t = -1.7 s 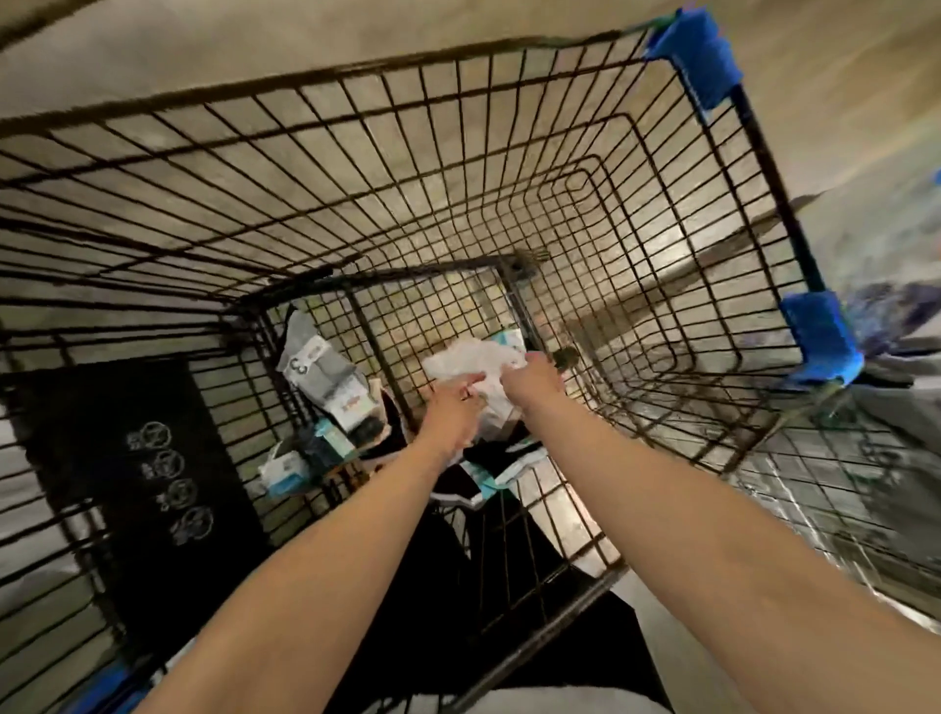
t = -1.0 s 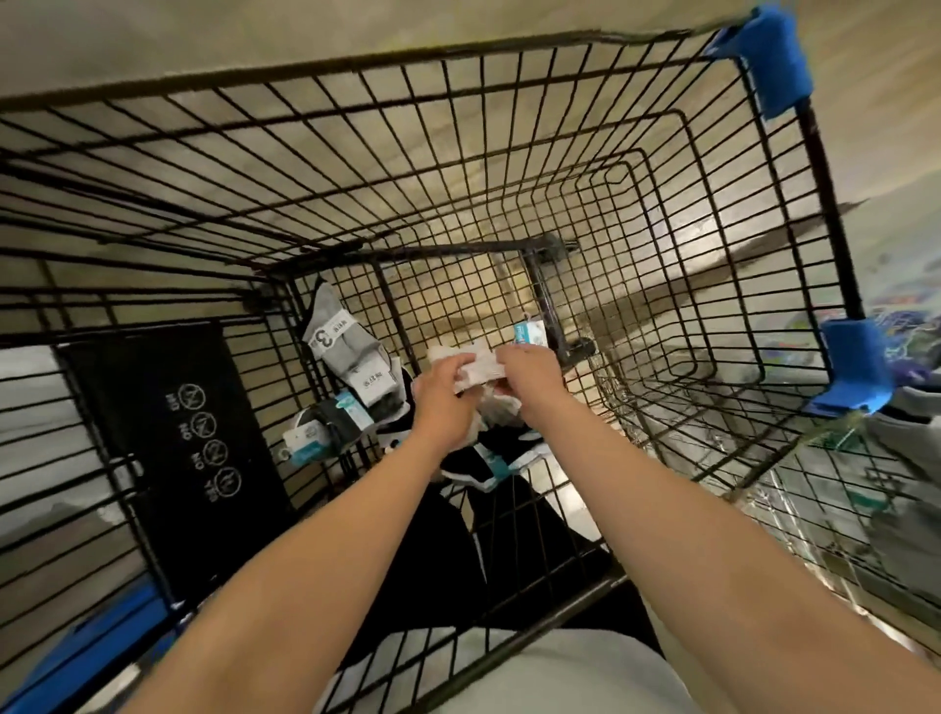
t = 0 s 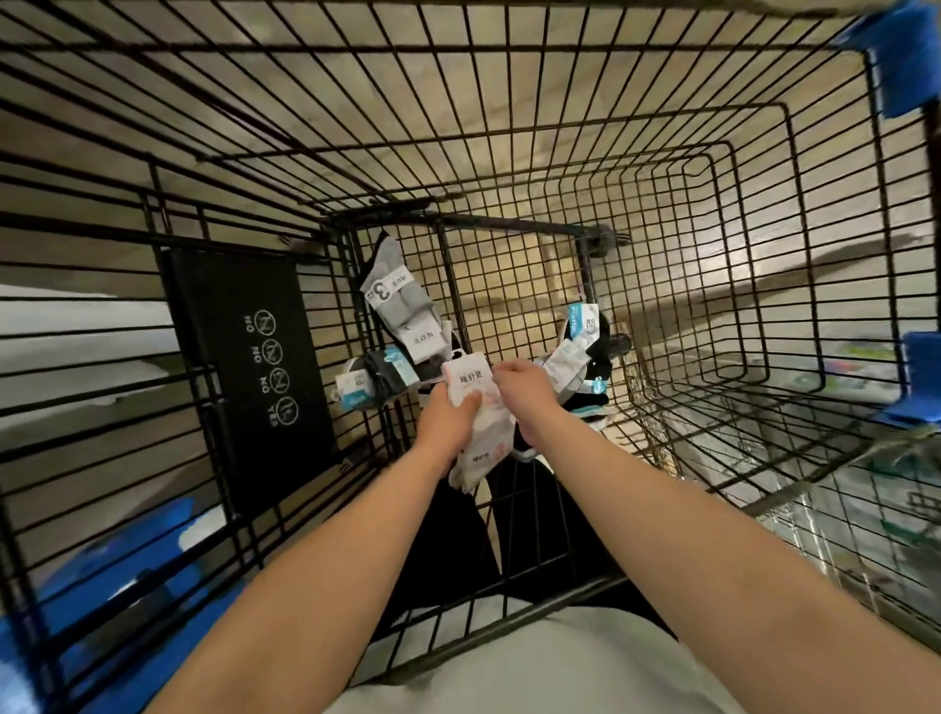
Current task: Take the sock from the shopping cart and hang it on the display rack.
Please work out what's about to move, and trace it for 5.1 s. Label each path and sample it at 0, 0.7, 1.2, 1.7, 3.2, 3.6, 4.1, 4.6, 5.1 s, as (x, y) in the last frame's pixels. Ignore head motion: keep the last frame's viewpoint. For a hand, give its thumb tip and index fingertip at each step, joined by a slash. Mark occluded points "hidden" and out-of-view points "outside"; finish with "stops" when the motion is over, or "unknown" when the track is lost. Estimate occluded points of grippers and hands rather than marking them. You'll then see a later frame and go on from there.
white sock pack: (479, 424) (415, 383) (442, 353) (629, 401) (811, 495) (802, 449) (807, 432) (827, 433) (838, 427)
gray sock pack with white band: (401, 299) (404, 295) (487, 340) (720, 460) (833, 520) (872, 447) (882, 458) hidden hidden
left hand: (475, 391)/(473, 383) (404, 365)/(396, 349) (433, 344)/(425, 320) (655, 411)/(642, 345) (823, 504)/(839, 477) (819, 464)/(837, 442) (814, 450)/(838, 435) (844, 456)/(862, 447) (836, 456)/(855, 431)
right hand: (496, 374)/(485, 373) (434, 329)/(428, 324) (501, 331)/(501, 305) (778, 429)/(784, 408) (876, 531)/(902, 517) (875, 467)/(899, 453) (868, 486)/(893, 471) (866, 487)/(889, 480) (854, 471)/(869, 466)

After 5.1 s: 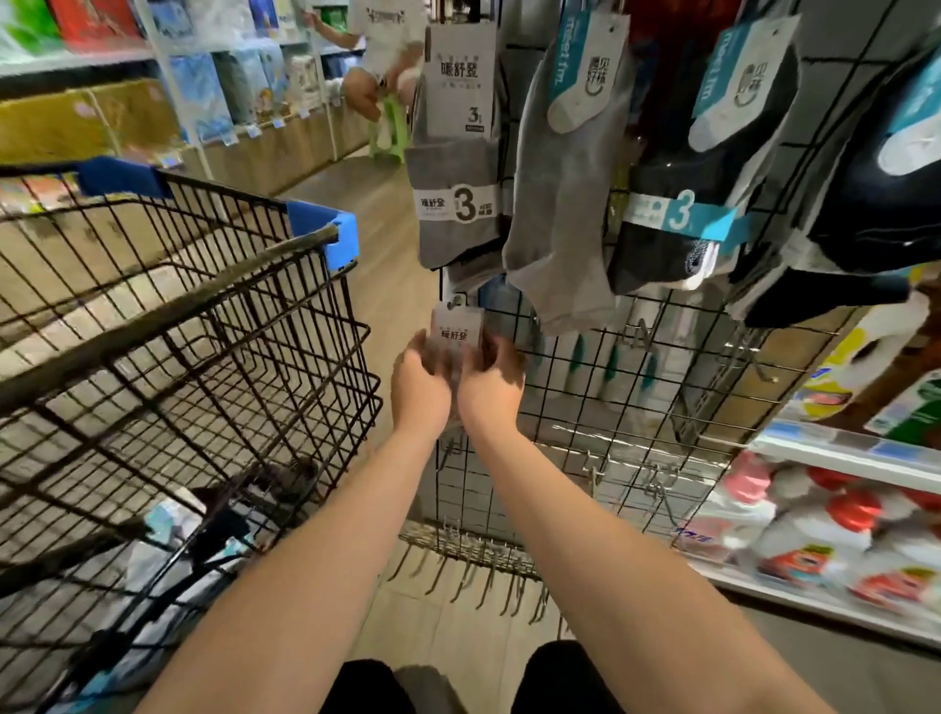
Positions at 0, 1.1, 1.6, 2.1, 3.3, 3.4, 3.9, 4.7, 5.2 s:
black socks with teal label: hidden outside (95, 604) (59, 581) (58, 590) (22, 560) outside (489, 443) (515, 410)
black and gray socks with teal label: (158, 513) (158, 513) (158, 513) (158, 513) (109, 516) (81, 467) (82, 115) (544, 385) (548, 369)
left hand: (446, 352)/(440, 334) outside (11, 578)/(56, 565) outside/(13, 572) (13, 547)/(30, 550) outside outside (470, 383)/(473, 372) (506, 376)/(495, 363)
right hand: (468, 346)/(477, 338) outside (83, 545)/(160, 523) (44, 515)/(98, 522) (100, 504)/(136, 508) (92, 438)/(115, 443) (130, 28)/(180, 69) (561, 364)/(548, 362) (563, 365)/(579, 356)

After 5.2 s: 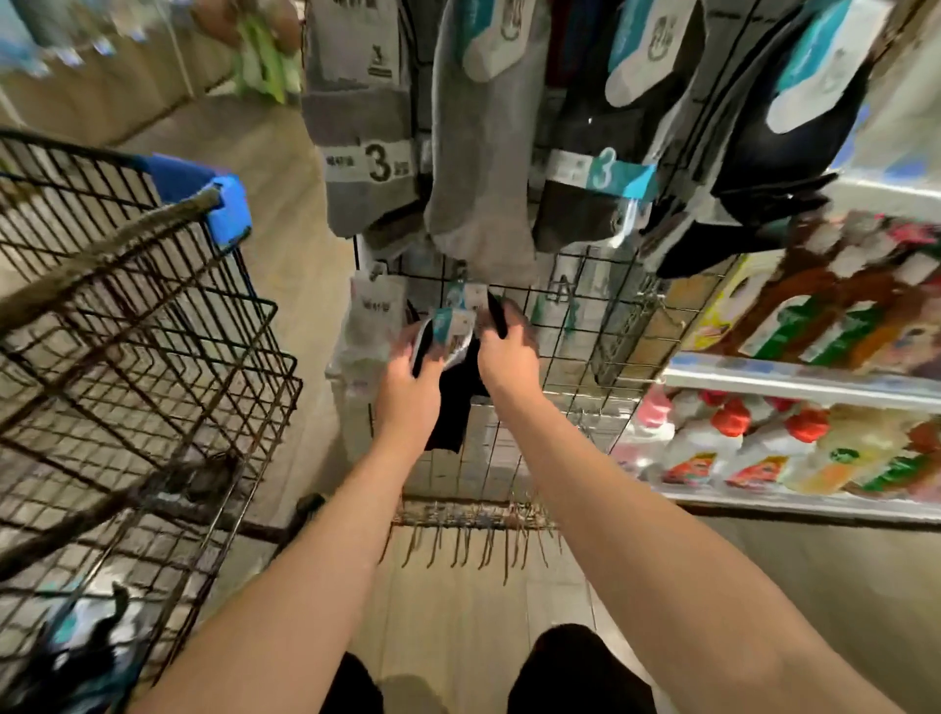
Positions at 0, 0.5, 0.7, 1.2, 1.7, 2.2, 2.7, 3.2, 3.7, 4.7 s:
black socks with teal label: (448, 375) (456, 384) (463, 391) (460, 366) (464, 361) (450, 369) stops
left hand: (438, 345)/(424, 331) (448, 351)/(447, 335) (460, 348)/(460, 331) (452, 326)/(451, 307) (447, 342)/(444, 317) (220, 391)/(261, 389) outside outside outside outside
right hand: (493, 327)/(506, 315) (491, 334)/(491, 323) (478, 347)/(480, 330) (471, 322)/(484, 303) (483, 343)/(494, 328) (287, 367)/(260, 375) outside outside outside outside

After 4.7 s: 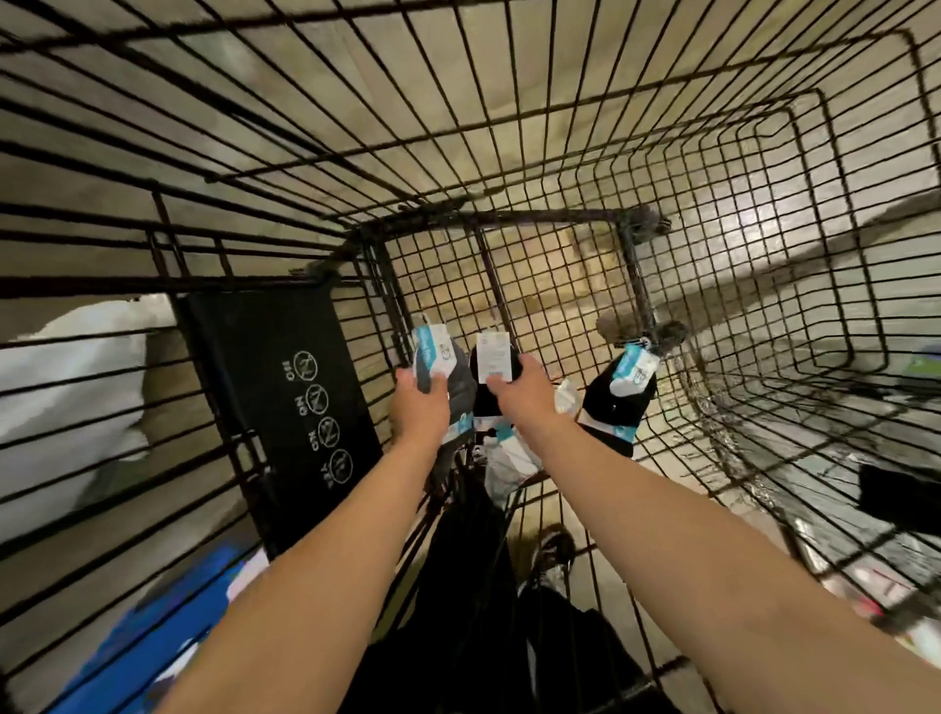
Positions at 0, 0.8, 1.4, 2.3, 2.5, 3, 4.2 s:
dark gray sock pack with teal band: (445, 383) (495, 307) outside outside outside outside outside
gray and black sock pack with teal label: (496, 380) (532, 335) outside outside outside outside hidden
left hand: (435, 371)/(425, 367) (507, 321)/(501, 329) outside outside outside outside outside
right hand: (485, 381)/(503, 367) (535, 342)/(529, 296) outside outside outside outside outside

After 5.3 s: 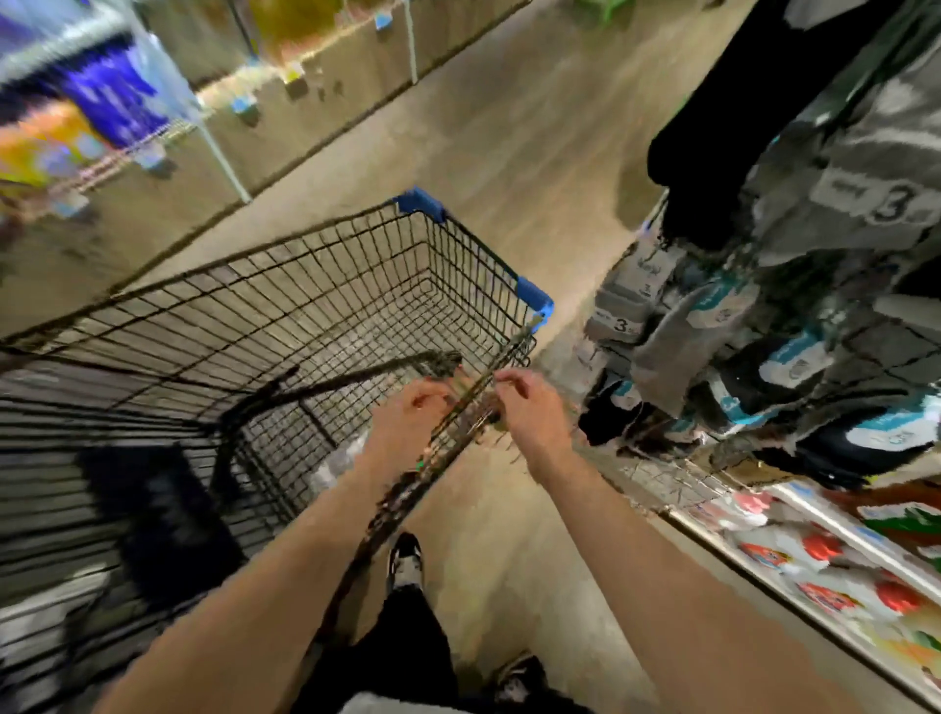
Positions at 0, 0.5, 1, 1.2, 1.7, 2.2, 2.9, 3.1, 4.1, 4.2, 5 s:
black sock pack with teal band: (401, 461) (401, 461) (396, 451) (360, 426) (327, 462) (315, 409) (549, 416) (631, 473) (688, 486) (689, 490) (715, 485)
black and white sock pack: (341, 464) (341, 464) (341, 464) (341, 464) (359, 445) (339, 390) (600, 429) (670, 506) (731, 483) (728, 480) hidden
left hand: (438, 396)/(449, 393) (334, 430)/(341, 427) (368, 445)/(371, 436) (352, 414)/(354, 420) (321, 449)/(325, 456) (308, 387)/(309, 391) (550, 390)/(542, 397) (623, 461)/(607, 465) (690, 474)/(693, 458) (691, 478)/(697, 461) (727, 468)/(722, 439)
right hand: (503, 386)/(491, 379) (369, 404)/(378, 405) (404, 432)/(410, 431) (365, 416)/(363, 412) (340, 446)/(359, 445) (342, 373)/(328, 387) (618, 403)/(621, 403) (695, 483)/(693, 472) (749, 469)/(753, 460) (745, 469)/(751, 461) (744, 470)/(757, 454)

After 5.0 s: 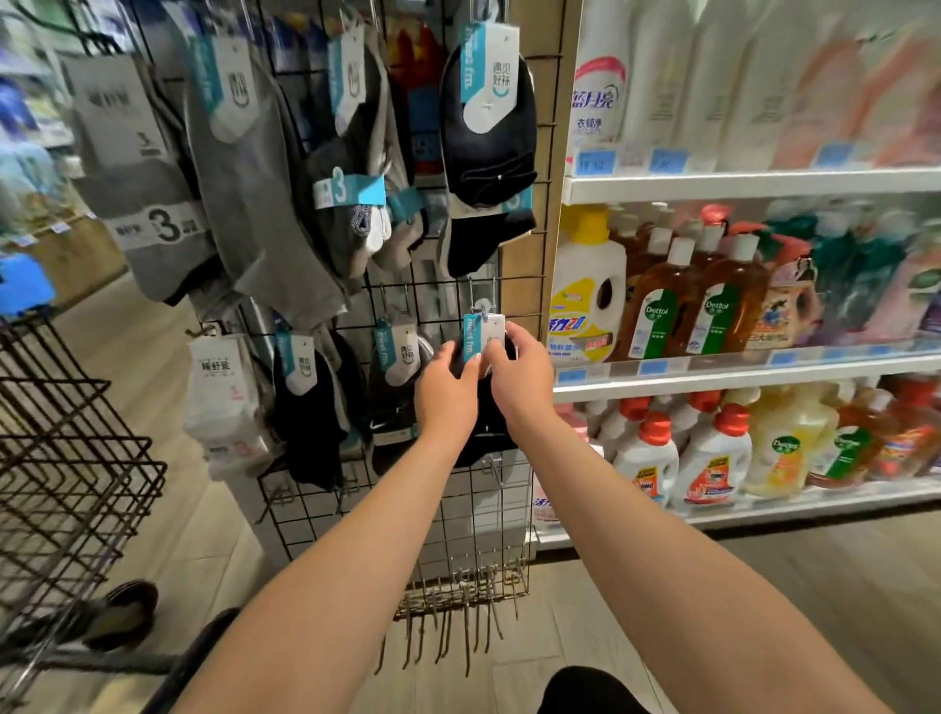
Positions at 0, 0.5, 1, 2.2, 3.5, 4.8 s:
black socks with teal label: (306, 408) (306, 408) (306, 408) (308, 412) hidden outside
dark gray sock pack with teal band: (397, 395) (397, 395) (406, 378) stops
left hand: (474, 352)/(449, 335) (471, 367)/(459, 344) (390, 392)/(354, 355) (314, 390)/(279, 352) (378, 167)/(334, 160) outside
right hand: (491, 341)/(491, 322) (497, 372)/(499, 337) (408, 382)/(427, 346) (329, 381)/(338, 347) (396, 159)/(394, 180) outside

